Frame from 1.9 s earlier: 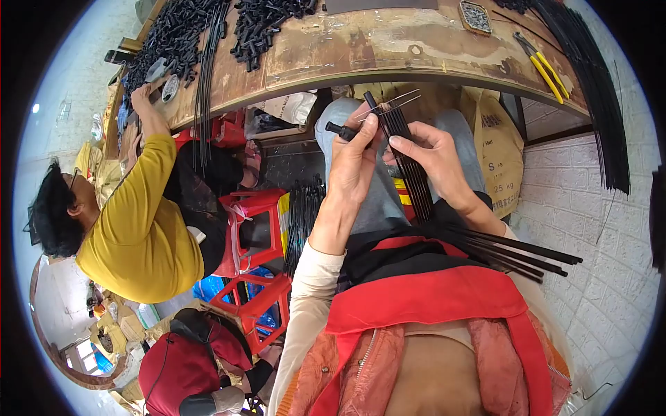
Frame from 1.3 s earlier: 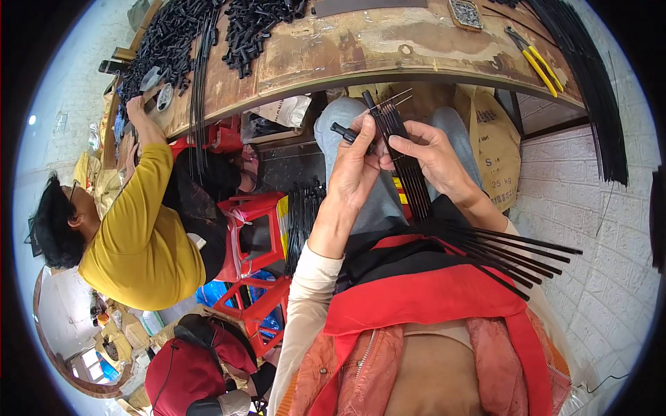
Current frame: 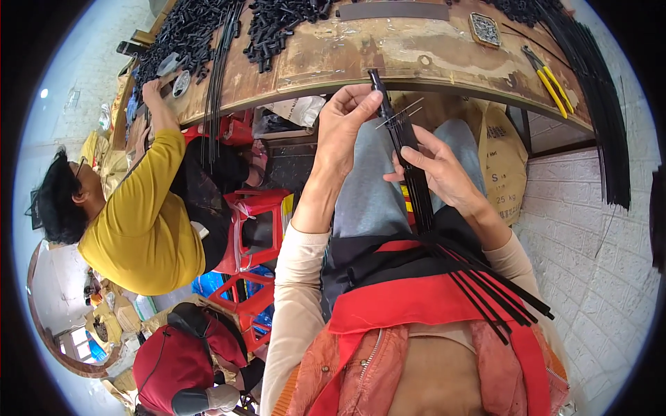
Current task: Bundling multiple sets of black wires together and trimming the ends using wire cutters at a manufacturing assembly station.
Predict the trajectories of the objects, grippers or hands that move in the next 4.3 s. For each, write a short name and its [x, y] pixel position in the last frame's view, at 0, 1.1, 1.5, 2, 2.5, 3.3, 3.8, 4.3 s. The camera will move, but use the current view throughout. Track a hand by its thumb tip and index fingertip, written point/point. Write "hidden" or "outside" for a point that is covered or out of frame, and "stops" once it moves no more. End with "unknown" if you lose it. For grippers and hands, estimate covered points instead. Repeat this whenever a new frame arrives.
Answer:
bundle of black umbrella ribs: [418, 192] [418, 193] [418, 196] [417, 194] [415, 195] [413, 201] [406, 179] [391, 148]
black plastic runner tube: [380, 92] [379, 91] [381, 94] [375, 95] [375, 96] [371, 101] [368, 94] [365, 76]
left hand: [376, 96]/[374, 89] [376, 93]/[373, 85] [377, 97]/[381, 89] [389, 125]/[358, 87] [380, 126]/[359, 83] [376, 127]/[375, 84] [375, 135]/[372, 111] [372, 119]/[373, 90]
right hand: [404, 149]/[390, 132] [404, 147]/[390, 130] [406, 146]/[392, 129] [403, 145]/[390, 129] [403, 146]/[386, 129] [402, 151]/[383, 136] [399, 148]/[385, 124] [395, 132]/[390, 125]

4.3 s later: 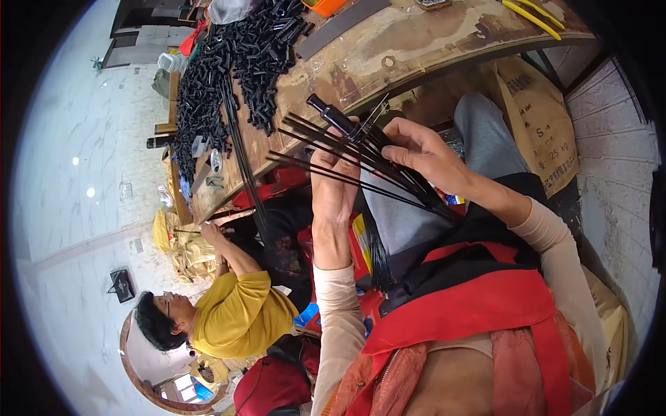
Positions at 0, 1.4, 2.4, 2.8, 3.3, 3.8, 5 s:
bundle of black umbrella ribs: [387, 168] [380, 154] [376, 170] [376, 173] [372, 177] [376, 186] [364, 199]
black plastic runner tube: [333, 115] [327, 96] [326, 112] [324, 119] [329, 127] [328, 139] [321, 167]
left hand: [356, 152]/[349, 122] [334, 131]/[352, 116] [364, 145]/[356, 131] [369, 140]/[361, 133] [370, 148]/[364, 137] [371, 156]/[369, 149] [369, 181]/[373, 167]
right hand: [385, 152]/[380, 147] [378, 141]/[369, 134] [375, 153]/[371, 145] [379, 154]/[377, 144] [382, 162]/[382, 155] [382, 161]/[382, 159] [377, 190]/[377, 190]

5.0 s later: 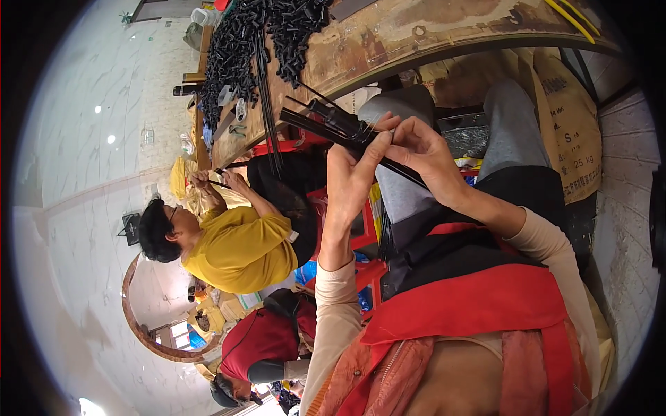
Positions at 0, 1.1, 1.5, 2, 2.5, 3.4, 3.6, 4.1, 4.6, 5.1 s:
bundle of black umbrella ribs: [377, 154] [432, 102] [419, 119] [425, 133] [421, 134] [419, 138] [424, 141] [410, 129] [400, 141] [413, 138]
black plastic runner tube: [338, 118] [427, 83] [404, 80] [415, 95] [418, 92] [419, 102] [425, 102] [396, 88] [389, 100] [405, 97]
yellow-handled wire cutters: [569, 17] outside [497, 130] [488, 124] [490, 125] [495, 171] [502, 173] [471, 123] [476, 126] [488, 118]
left hand: [383, 137]/[390, 125] [454, 112]/[448, 93] [441, 112]/[447, 94] [455, 138]/[456, 103] [447, 132]/[456, 99] [420, 138]/[451, 141] [423, 139]/[457, 147] [413, 123]/[430, 137] [420, 131]/[424, 139] [433, 134]/[438, 139]

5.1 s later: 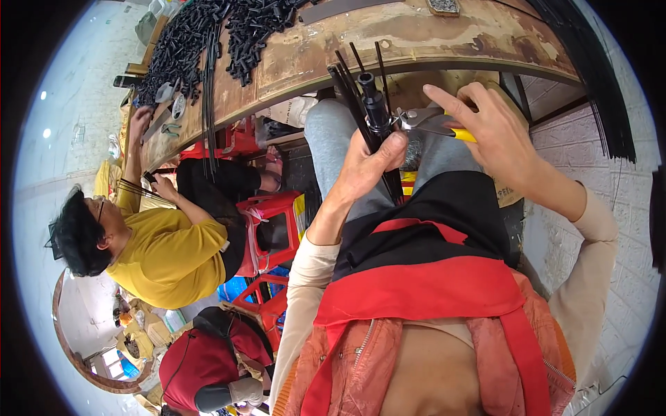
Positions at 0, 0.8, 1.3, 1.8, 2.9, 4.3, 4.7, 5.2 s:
bundle of black umbrella ribs: [376, 140] [375, 137] [369, 141] [362, 139] [368, 145] [365, 98] [369, 116] [354, 128]
black plastic runner tube: [374, 101] [372, 97] [368, 107] [366, 103] [367, 109] [358, 73] [364, 85] [346, 96]
yellow-handled wire cutters: [450, 126] [448, 124] [449, 151] [444, 139] [435, 156] [438, 7] outside outside
left hand: [399, 136]/[397, 143] [386, 131]/[390, 136] [382, 148]/[397, 125] [396, 136]/[403, 112] [397, 148]/[397, 133] [373, 85]/[389, 82] [384, 105]/[394, 94] [370, 114]/[381, 103]
right hand: [465, 128]/[432, 89] [467, 139]/[444, 102] [462, 185]/[441, 158] [464, 157]/[450, 128] [429, 170]/[437, 176] [456, 8]/[452, 2] outside outside

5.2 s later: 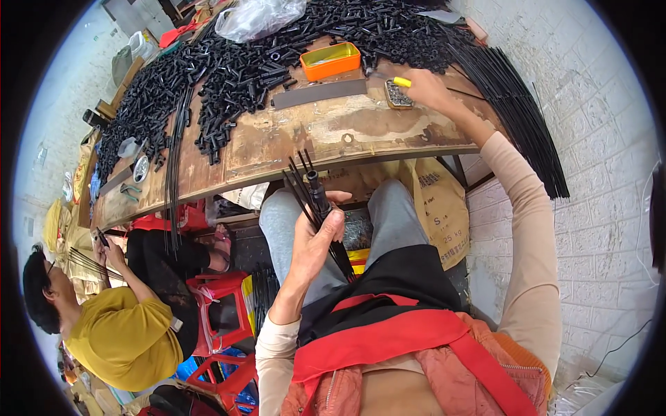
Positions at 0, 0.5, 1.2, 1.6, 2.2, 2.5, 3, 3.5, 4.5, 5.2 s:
bundle of black umbrella ribs: [324, 222] [326, 231] [329, 244] [336, 246] [342, 244] [342, 243] [339, 243] [338, 239] [346, 225] [255, 195]
black plastic runner tube: [317, 191] [317, 198] [317, 207] [327, 210] [339, 210] [340, 209] [336, 208] [340, 205] [356, 196] [133, 179]
yellow-handled wire cutters: [398, 81] [412, 87] [404, 181] [402, 200] [392, 204] [392, 205] [390, 202] [406, 240] [417, 217] [407, 130]
right hand: [405, 87]/[406, 85] [399, 93]/[397, 99] [380, 212]/[371, 203] [373, 230]/[370, 223] [368, 225]/[355, 222] [367, 225]/[354, 221] [361, 223]/[358, 220] [405, 255]/[398, 245] [414, 236]/[415, 227] [383, 253]/[377, 246]

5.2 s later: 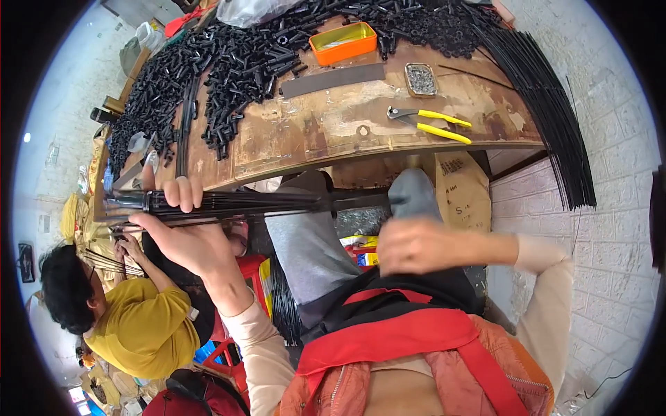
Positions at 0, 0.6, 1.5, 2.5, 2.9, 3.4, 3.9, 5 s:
bundle of black umbrella ribs: [260, 203] [443, 218] [369, 262] [375, 277] [376, 260] [390, 243] [387, 222] [403, 248]
black plastic runner tube: [133, 200] [541, 244] hidden hidden hidden hidden hidden hidden
left hand: [134, 215]/[160, 165] [343, 200]/[375, 197] [367, 248]/[354, 238] [373, 264]/[364, 246] [372, 241]/[363, 234] [384, 226]/[385, 217] [386, 209]/[380, 200] [428, 223]/[435, 192]
right hand: [397, 257]/[390, 250] [515, 255]/[530, 235] [372, 250]/[366, 233] [395, 267]/[393, 243] [393, 246]/[397, 228] [408, 223]/[409, 208] [443, 55]/[447, 51] [448, 191]/[438, 182]

